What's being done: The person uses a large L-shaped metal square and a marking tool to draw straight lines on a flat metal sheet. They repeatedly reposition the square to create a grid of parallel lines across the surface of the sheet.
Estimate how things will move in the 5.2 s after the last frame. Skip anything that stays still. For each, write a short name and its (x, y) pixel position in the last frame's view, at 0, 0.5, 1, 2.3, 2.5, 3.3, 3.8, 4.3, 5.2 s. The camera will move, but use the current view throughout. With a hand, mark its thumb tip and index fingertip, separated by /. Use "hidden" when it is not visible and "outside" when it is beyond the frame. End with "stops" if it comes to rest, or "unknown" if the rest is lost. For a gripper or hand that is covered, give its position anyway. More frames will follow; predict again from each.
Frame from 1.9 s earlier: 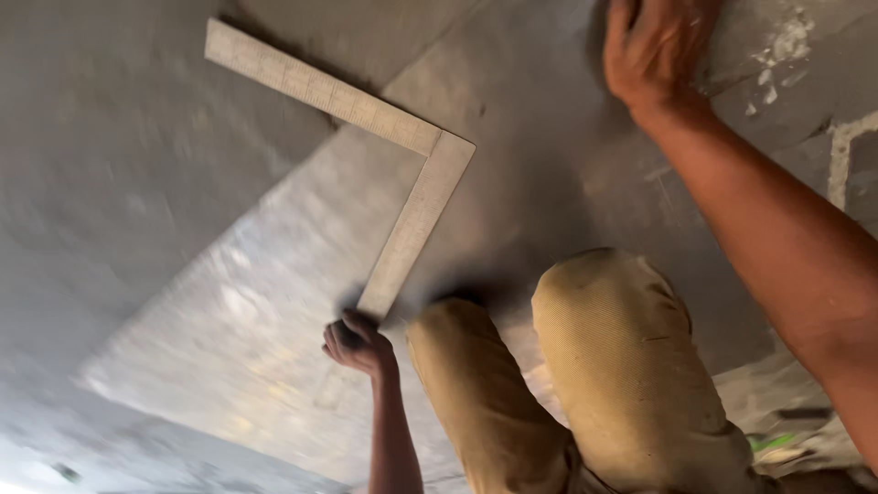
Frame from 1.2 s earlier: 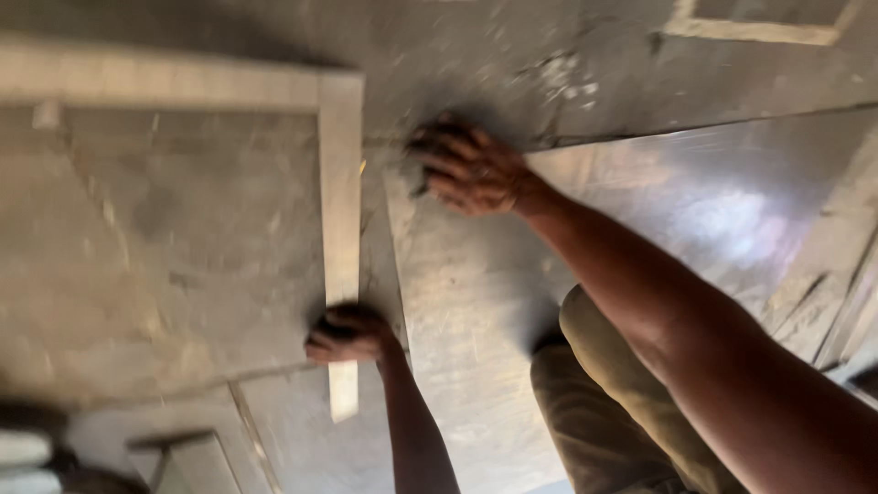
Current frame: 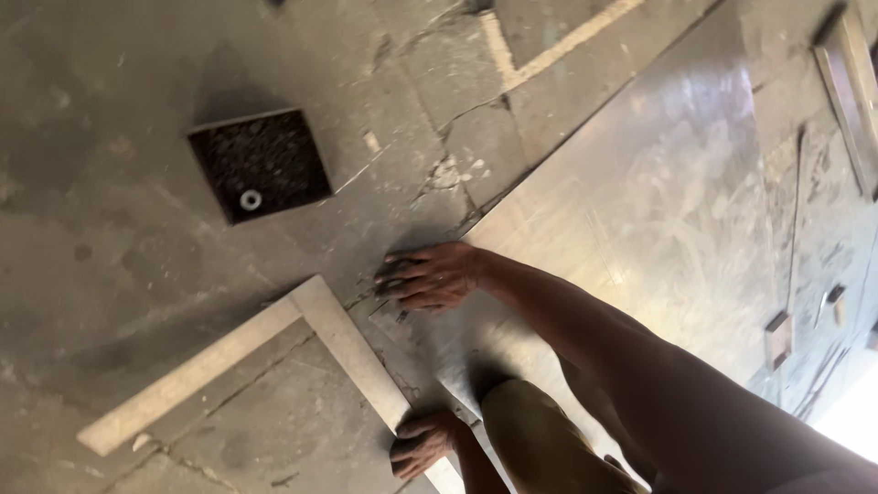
L-shaped metal square: (354, 353) (340, 352) (334, 349) (507, 264) (507, 263) (507, 263) (503, 265) (511, 259) (515, 259)
small dark marking tool: (403, 314) (404, 316) hidden (660, 234) (660, 236) (610, 230) (601, 224) (613, 232) (615, 262)
left hand: (394, 434)/(392, 451) (399, 434)/(403, 446) (400, 426)/(402, 441) (478, 326)/(444, 317) (480, 324)/(447, 312) (479, 322)/(451, 312) (477, 323)/(447, 315) (481, 322)/(455, 317) (485, 321)/(458, 311)
right hand: (421, 314)/(404, 298) (428, 317)/(407, 300) (427, 303)/(415, 297) (666, 241)/(663, 234) (658, 240)/(661, 232) (611, 233)/(614, 229) (606, 228)/(604, 225) (614, 236)/(614, 231) (620, 265)/(616, 263)

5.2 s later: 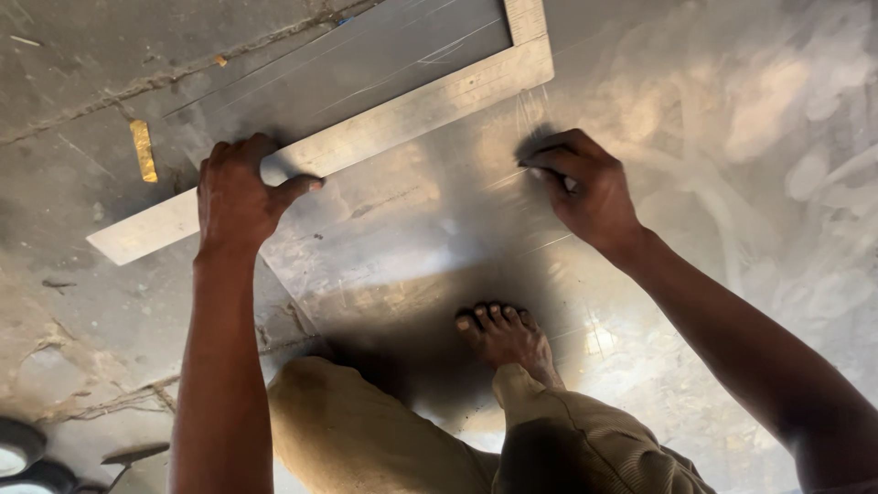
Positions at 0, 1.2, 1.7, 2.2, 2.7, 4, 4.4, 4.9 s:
L-shaped metal square: (392, 122) (364, 142) (359, 147) (367, 145) (362, 145) (383, 129) (376, 132) (373, 134)
small dark marking tool: (530, 162) (517, 170) (472, 180) (435, 151) (432, 149) (526, 158) (535, 148) (514, 112)
left hand: (319, 189)/(276, 155) (289, 213)/(251, 177) (290, 212)/(252, 181) (292, 213)/(250, 176) (291, 212)/(250, 182) (306, 198)/(264, 168) (303, 200)/(262, 161) (300, 200)/(262, 160)
right hand: (539, 171)/(528, 163) (519, 178)/(519, 164) (475, 187)/(470, 174) (438, 162)/(437, 143) (436, 157)/(434, 145) (527, 167)/(528, 152) (535, 156)/(538, 139) (515, 123)/(513, 109)

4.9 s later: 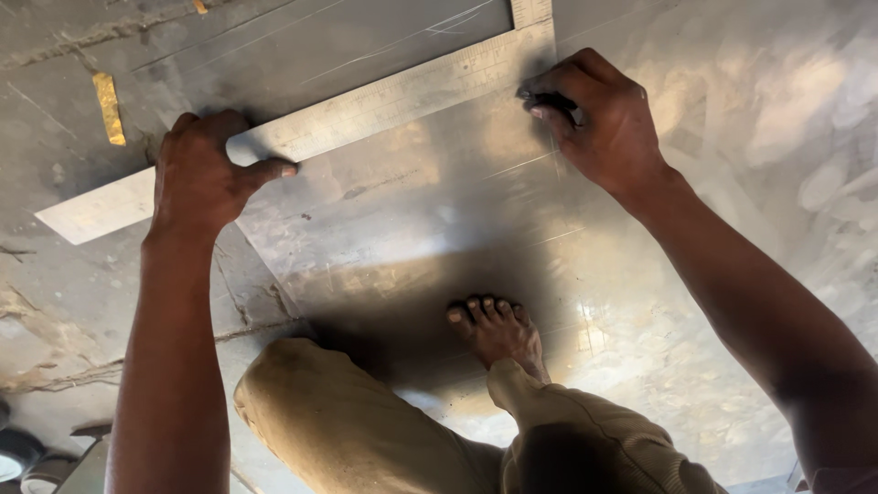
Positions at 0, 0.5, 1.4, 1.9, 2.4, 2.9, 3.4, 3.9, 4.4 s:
L-shaped metal square: (373, 107) (378, 105) (387, 101) (383, 102) (383, 100) (379, 106) (376, 106) (355, 119) (337, 134)
small dark marking tool: (532, 97) (518, 95) (517, 94) (516, 94) (511, 90) (520, 108) (510, 90) (513, 149) (534, 178)
left hand: (289, 175)/(248, 128) (292, 175)/(252, 132) (293, 176)/(249, 131) (290, 176)/(250, 132) (291, 175)/(251, 127) (293, 175)/(252, 129) (292, 174)/(251, 135) (220, 217)/(168, 176) (202, 217)/(164, 184)
right hand: (531, 110)/(531, 93) (518, 105)/(525, 96) (522, 100)/(523, 96) (523, 103)/(524, 94) (532, 99)/(531, 95) (522, 115)/(519, 98) (521, 96)/(523, 93) (517, 162)/(518, 153) (533, 187)/(534, 171)

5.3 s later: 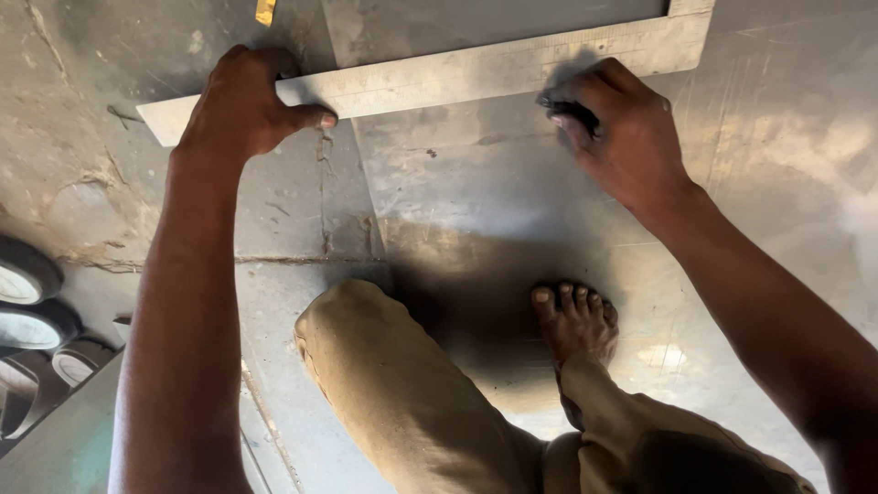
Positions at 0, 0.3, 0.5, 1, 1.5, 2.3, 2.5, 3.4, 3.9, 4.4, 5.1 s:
small dark marking tool: (551, 103) (553, 104) (547, 99) (550, 99) (550, 101) (540, 104) (539, 106) (547, 103) (544, 98) (551, 106) (553, 181)
right hand: (561, 118)/(563, 96) (557, 114)/(556, 103) (563, 110)/(564, 107) (563, 110)/(566, 106) (559, 114)/(563, 110) (545, 119)/(550, 98) (547, 121)/(551, 102) (555, 115)/(558, 99) (563, 121)/(564, 106) (556, 122)/(561, 103) (552, 198)/(550, 185)

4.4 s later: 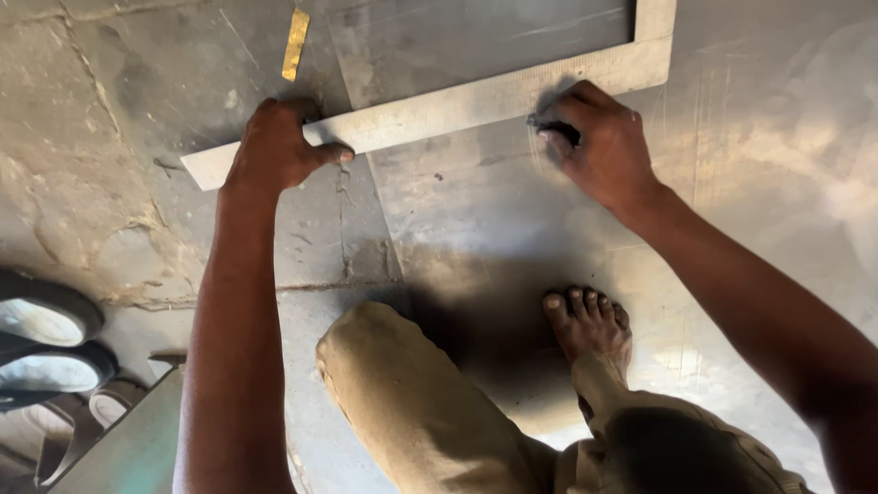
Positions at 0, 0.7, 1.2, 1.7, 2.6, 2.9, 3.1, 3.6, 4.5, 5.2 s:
L-shaped metal square: (494, 97) (484, 100) (484, 101) (488, 98) (484, 100) (485, 99) (483, 99) (491, 97) (503, 198) (555, 290)
small dark marking tool: (538, 122) (547, 189) (522, 125) (522, 124) (523, 124) (521, 124) (522, 123) (527, 122) (765, 258) (746, 304)
left hand: (346, 161)/(315, 119) (341, 161)/(318, 117) (338, 162)/(316, 117) (333, 161)/(312, 116) (340, 163)/(315, 116) (340, 163)/(317, 118) (343, 165)/(321, 128) (340, 160)/(316, 120) (372, 272)/(341, 248) (447, 326)/(431, 292)
right hand: (543, 135)/(546, 118) (547, 204)/(545, 193) (527, 135)/(529, 119) (554, 239)/(557, 227) (529, 132)/(533, 122) (533, 130)/(533, 123) (543, 149)/(541, 141) (530, 133)/(531, 122) (776, 258)/(775, 246) (795, 379)/(796, 381)

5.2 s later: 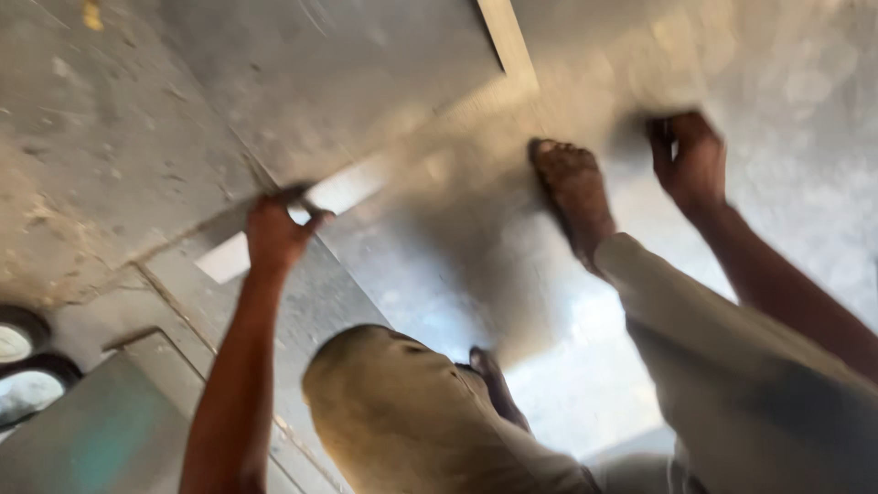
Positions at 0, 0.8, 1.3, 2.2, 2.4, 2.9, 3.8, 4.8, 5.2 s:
L-shaped metal square: (420, 145) (419, 130) (421, 134) (419, 137) (423, 133) (423, 135) (428, 130) stops
small dark marking tool: (547, 53) (565, 112) (536, 100) (563, 178) (535, 97) (534, 102) (532, 111) (540, 118) (516, 106)
right hand: (645, 118)/(646, 119) (570, 120)/(569, 107) (542, 107)/(539, 95) (566, 166)/(573, 157) (537, 105)/(540, 93) (537, 152)/(532, 143) (535, 116)/(532, 103) (544, 126)/(542, 114) (522, 113)/(519, 101)

